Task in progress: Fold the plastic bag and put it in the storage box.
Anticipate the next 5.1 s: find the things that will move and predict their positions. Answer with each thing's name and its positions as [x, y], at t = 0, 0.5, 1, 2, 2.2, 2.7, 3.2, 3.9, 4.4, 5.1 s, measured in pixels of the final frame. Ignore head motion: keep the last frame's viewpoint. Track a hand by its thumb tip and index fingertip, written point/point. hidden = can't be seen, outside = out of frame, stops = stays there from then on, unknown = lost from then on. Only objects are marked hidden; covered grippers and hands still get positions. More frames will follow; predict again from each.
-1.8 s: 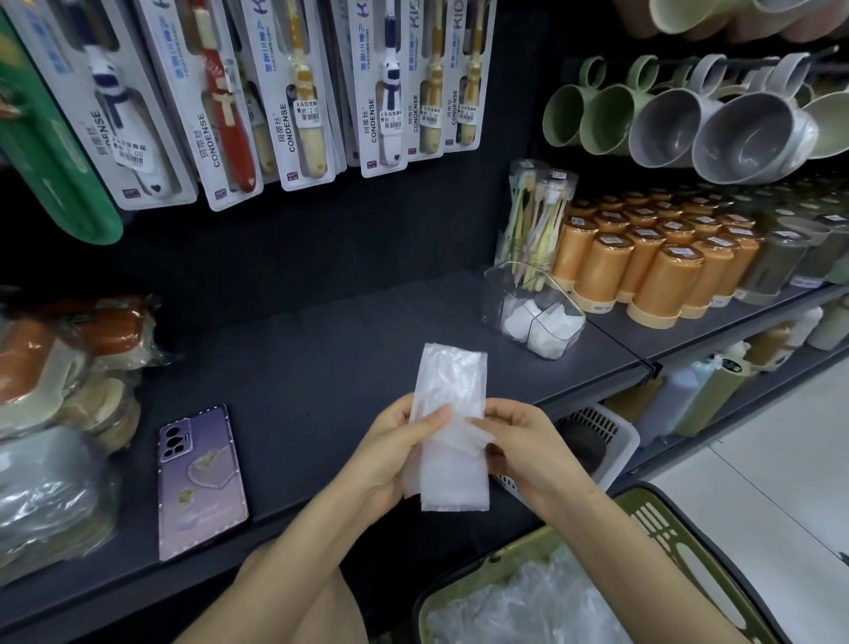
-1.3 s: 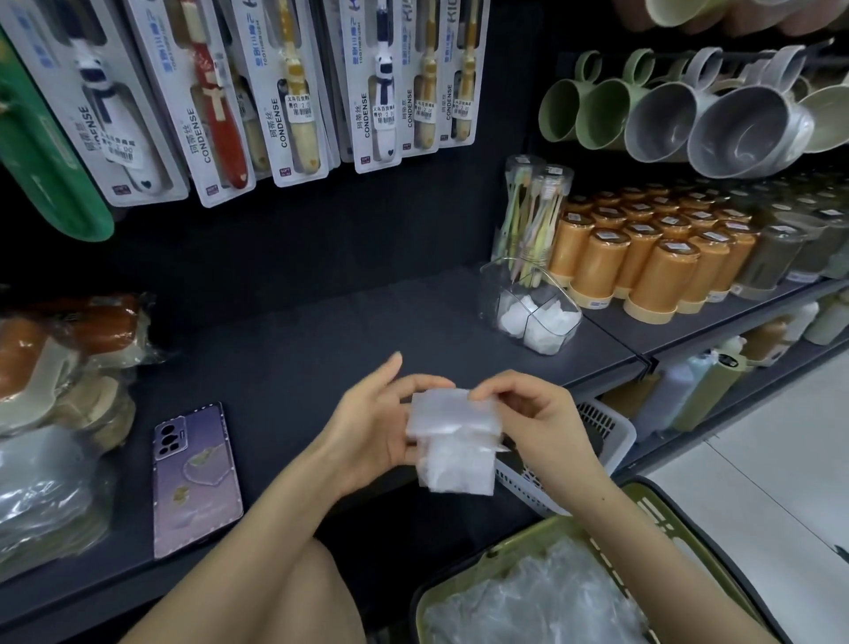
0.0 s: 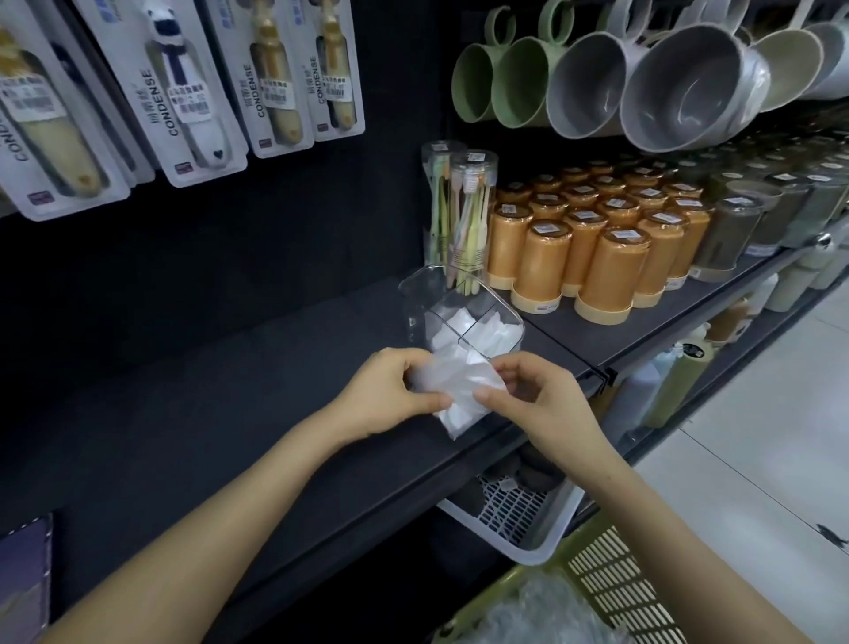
folded translucent plastic bag: [460, 388] [501, 359] [465, 381] [405, 419] [414, 417] [418, 415] [364, 432] [253, 373] stops
clear plastic storage box: [460, 315] [463, 313] [438, 352] [380, 414] [384, 418] [391, 419] [363, 418] [248, 360] [250, 350] [250, 350]
left hand: [451, 398]/[441, 386] [431, 296]/[426, 288] [394, 359]/[382, 326] [356, 452]/[322, 393] [367, 460]/[328, 396] [367, 461]/[330, 397] [330, 435]/[286, 401] [210, 352]/[201, 354] [332, 506]/[322, 451] [335, 502]/[321, 452]
right hand: [473, 385]/[475, 376] [521, 349]/[527, 354] [480, 365]/[488, 375] [401, 439]/[427, 410] [392, 465]/[424, 421] [385, 436]/[412, 393] [420, 423]/[437, 397] [482, 634]/[497, 617] outside [510, 616]/[508, 633]

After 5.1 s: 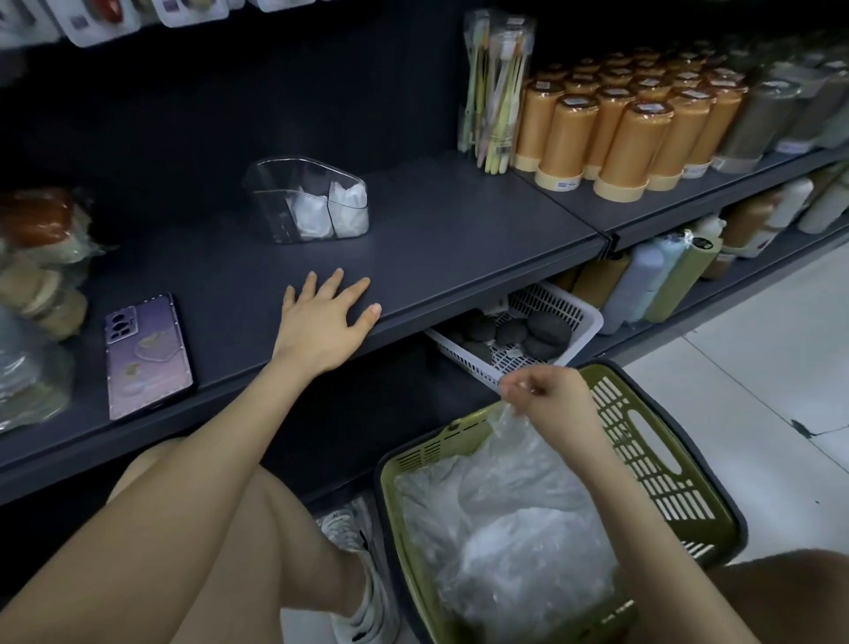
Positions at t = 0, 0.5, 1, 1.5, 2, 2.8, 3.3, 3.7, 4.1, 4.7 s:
translucent plastic bag with handles: [520, 471] [431, 387] [368, 295] [365, 312] [376, 327] [349, 335] [294, 328] [285, 340] [283, 306] [279, 294]
left hand: [376, 303]/[364, 276] [341, 251]/[370, 282] [300, 206]/[325, 207] [265, 191]/[250, 182] [321, 247]/[324, 237] [338, 217]/[338, 180] [317, 232]/[306, 237] [304, 177]/[305, 187] [210, 142]/[225, 145] [127, 147]/[131, 150]
right hand: [502, 387]/[499, 390] [463, 275]/[463, 287] [396, 187]/[414, 161] [396, 222]/[398, 239] [401, 173]/[401, 193] [388, 211]/[386, 217] [392, 182]/[389, 159] [314, 221]/[328, 228] [354, 246]/[361, 218] [309, 275]/[315, 276]

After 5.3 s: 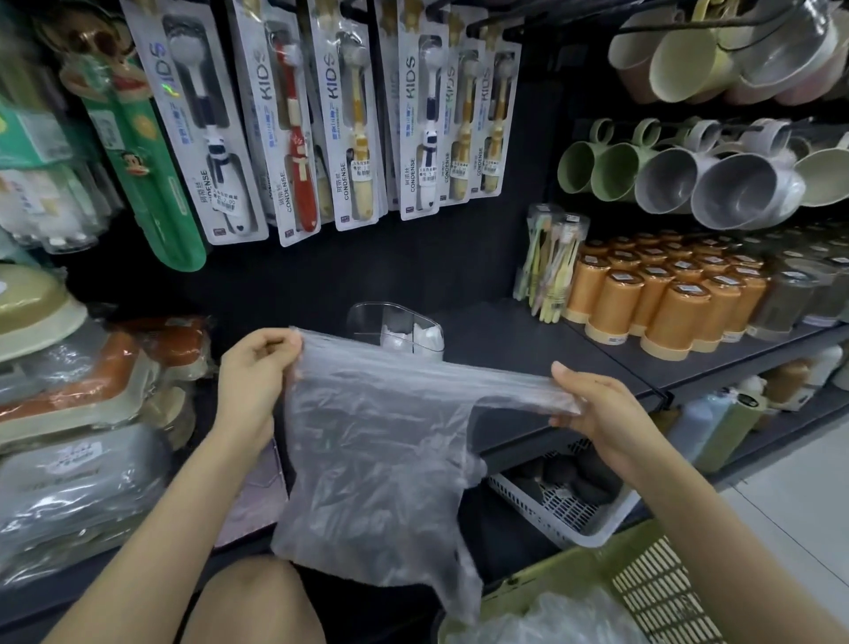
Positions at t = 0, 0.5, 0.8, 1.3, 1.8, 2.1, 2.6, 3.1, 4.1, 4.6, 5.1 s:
translucent plastic bag with handles: [385, 458] [395, 432] [391, 424] [396, 409] [402, 370] [403, 372] [421, 379] [427, 393] [411, 415] [425, 409] [417, 417]
left hand: [297, 333]/[303, 334] [317, 343]/[321, 353] [322, 351]/[295, 354] [340, 394]/[323, 390] [329, 399]/[330, 405] [335, 402]/[327, 390] [339, 393]/[335, 373] [340, 422]/[322, 390] [315, 436]/[316, 431] [340, 453]/[331, 433] [363, 437]/[359, 404]
right hand: [546, 359]/[534, 392] [444, 338]/[438, 334] [408, 347]/[408, 361] [443, 374]/[434, 361] [453, 389]/[470, 349] [452, 378]/[454, 390] [476, 378]/[483, 390] [531, 417]/[516, 375] [387, 360]/[382, 347] [348, 391]/[346, 372] [427, 437]/[430, 426]

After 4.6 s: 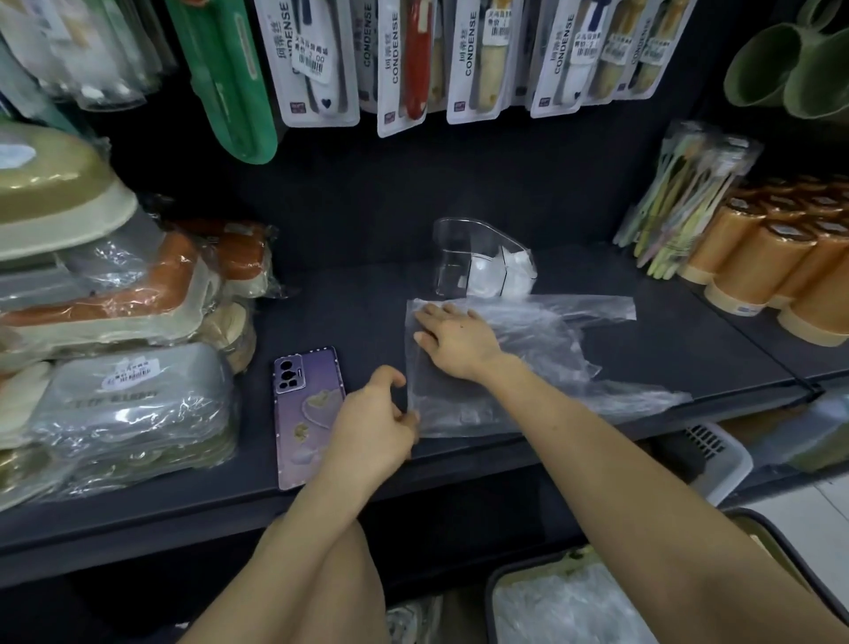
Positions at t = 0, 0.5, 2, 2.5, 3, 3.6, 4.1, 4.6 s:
translucent plastic bag with handles: [511, 365] [501, 373] [523, 390] [526, 382] [549, 394] [497, 369] [501, 371] [504, 372]
left hand: [414, 403]/[404, 379] [438, 388]/[434, 348] [452, 329]/[429, 295] [504, 401]/[494, 357] [389, 320]/[453, 364] [408, 357]/[405, 359] [460, 367]/[448, 357] [466, 384]/[438, 336]
right hand: [419, 331]/[416, 309] [513, 399]/[512, 384] [581, 306]/[578, 288] [545, 473]/[546, 426] [558, 378]/[566, 391] [496, 340]/[499, 342] [506, 346]/[503, 341] [497, 322]/[498, 319]

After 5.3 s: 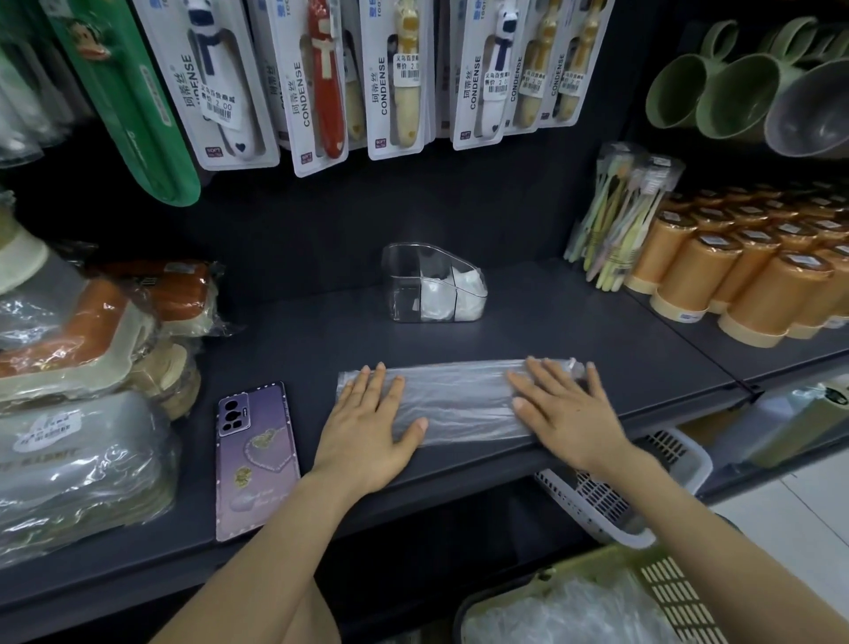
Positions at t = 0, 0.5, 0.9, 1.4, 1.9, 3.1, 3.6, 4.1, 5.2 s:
translucent plastic bag with handles: [460, 401] [456, 402] [460, 397] [479, 418] [469, 412] [476, 416] [499, 424] [498, 454] [449, 388]
left hand: [422, 412]/[399, 364] [424, 413]/[401, 365] [424, 411]/[397, 354] [399, 413]/[400, 419] [364, 386]/[354, 373] [437, 417]/[429, 373] [436, 414]/[432, 369] [475, 453]/[470, 425] [465, 409]/[464, 385]
right hand: [527, 400]/[505, 364] [493, 402]/[472, 364] [499, 420]/[500, 427] [526, 405]/[528, 422] [515, 392]/[525, 415] [486, 427]/[474, 399] [598, 410]/[631, 400] [581, 481]/[582, 467] [470, 414]/[475, 436]

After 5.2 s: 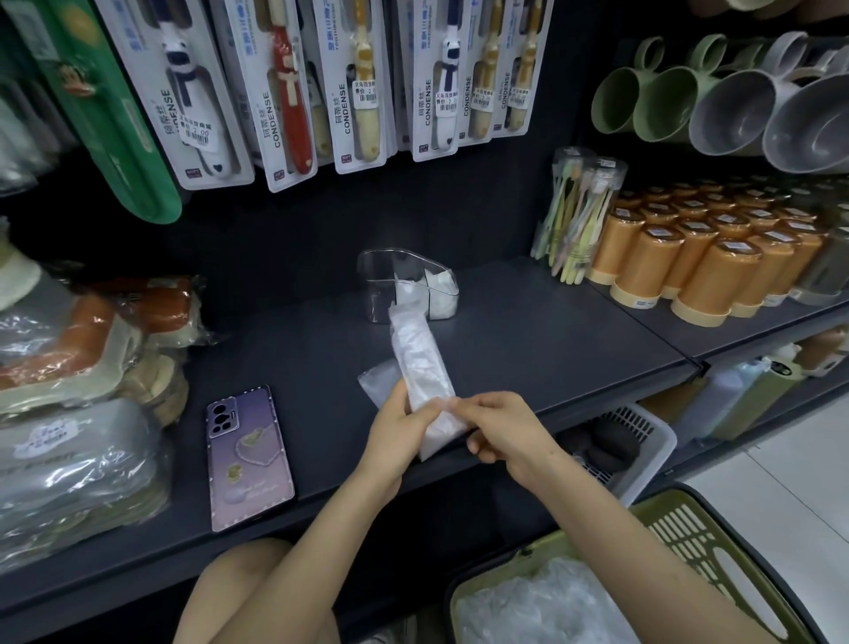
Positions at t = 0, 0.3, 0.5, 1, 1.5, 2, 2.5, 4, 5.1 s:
translucent plastic bag with handles: [424, 378] [429, 402] [435, 413] [464, 426] [463, 402] [468, 403] [474, 401] [478, 422] [466, 376]
left hand: [440, 396]/[438, 375] [427, 394]/[420, 379] [405, 386]/[387, 369] [459, 407]/[457, 374] [455, 396]/[440, 367] [460, 398]/[461, 362] [438, 393]/[440, 361] [448, 372]/[476, 396] [466, 379]/[468, 342]
right hand: [445, 401]/[450, 420] [457, 412]/[465, 430] [471, 416]/[484, 432] [492, 414]/[497, 426] [485, 395]/[483, 381] [494, 393]/[489, 394] [523, 387]/[531, 412] [497, 391]/[488, 385] [493, 349]/[483, 361]

